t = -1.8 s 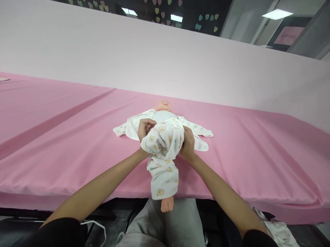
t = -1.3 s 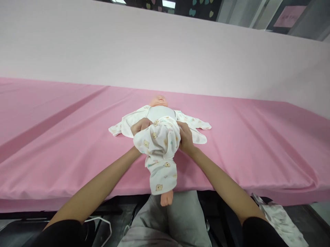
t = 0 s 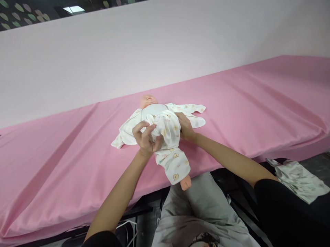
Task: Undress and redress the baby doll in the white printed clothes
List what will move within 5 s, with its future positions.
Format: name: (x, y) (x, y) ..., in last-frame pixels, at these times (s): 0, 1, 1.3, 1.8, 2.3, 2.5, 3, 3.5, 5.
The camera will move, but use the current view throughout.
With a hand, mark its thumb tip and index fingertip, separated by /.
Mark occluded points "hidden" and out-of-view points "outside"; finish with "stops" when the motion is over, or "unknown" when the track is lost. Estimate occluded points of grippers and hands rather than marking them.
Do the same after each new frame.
white printed baby pants: (169, 144) (166, 145) (166, 143) (171, 141) (169, 140) (169, 140) (171, 145) (169, 143) (181, 147)
left hand: (161, 138)/(153, 126) (143, 124)/(146, 129) (147, 133)/(150, 129) (156, 137)/(162, 130) (153, 128)/(153, 123) (158, 129)/(152, 120) (165, 131)/(159, 123) (157, 127)/(152, 126) (170, 127)/(172, 130)
right hand: (173, 126)/(168, 120) (170, 129)/(166, 122) (171, 127)/(167, 121) (173, 121)/(172, 118) (173, 122)/(170, 120) (173, 123)/(170, 121) (169, 128)/(166, 124) (171, 124)/(166, 125) (181, 120)/(180, 121)

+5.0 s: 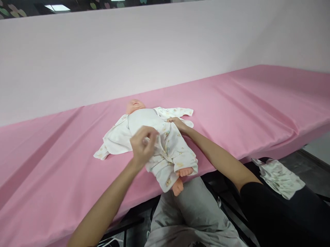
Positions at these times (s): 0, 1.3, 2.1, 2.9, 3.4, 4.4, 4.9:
baby doll: (152, 131) (150, 132) (151, 132) (148, 131) (150, 132) (145, 128) (146, 128)
white printed baby pants: (170, 152) (168, 157) (166, 156) (159, 158) (162, 161) (152, 158) (154, 159)
left hand: (156, 134)/(159, 137) (154, 138)/(153, 138) (141, 147)/(131, 152) (129, 140)/(133, 140) (130, 138)/(129, 148) (124, 121)/(123, 131) (129, 125)/(128, 131)
right hand: (170, 125)/(169, 126) (164, 133)/(164, 132) (160, 129)/(174, 126) (161, 118)/(161, 123) (161, 122)/(163, 126) (158, 114)/(164, 119) (160, 115)/(161, 122)

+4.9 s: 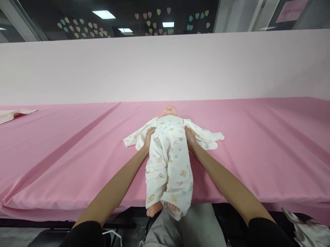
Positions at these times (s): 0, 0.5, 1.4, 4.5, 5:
baby doll: (169, 134) (168, 133) (170, 135) (171, 123) (168, 127)
white printed baby pants: (169, 166) (170, 166) (174, 167) (184, 147) (171, 160)
left hand: (156, 127)/(154, 132) (155, 124)/(152, 130) (162, 133)/(154, 138) (163, 136)/(160, 122) unknown
right hand: (185, 125)/(184, 132) (182, 124)/(179, 124) (183, 121)/(186, 125) unknown

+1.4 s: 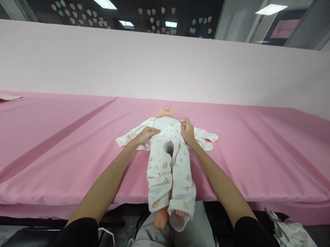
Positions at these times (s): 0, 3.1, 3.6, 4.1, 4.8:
baby doll: (168, 134) (170, 122) (166, 127) (165, 128) (167, 131)
white printed baby pants: (171, 166) (179, 147) (167, 159) stops
left hand: (161, 132)/(152, 137) (161, 135)/(160, 121) unknown

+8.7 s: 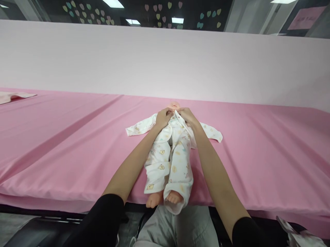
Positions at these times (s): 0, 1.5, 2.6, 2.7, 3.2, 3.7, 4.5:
left hand: (173, 114)/(174, 113) (170, 119)/(173, 120) (172, 121)/(173, 119) (173, 120)/(172, 120) (172, 120)/(174, 115) (170, 122)/(172, 121) (173, 128)/(177, 127)

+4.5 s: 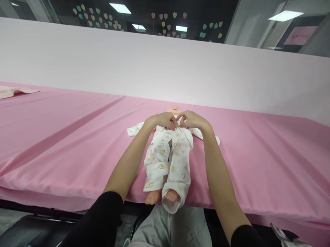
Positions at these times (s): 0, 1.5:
left hand: (174, 130)/(177, 130) (176, 130)/(177, 122)

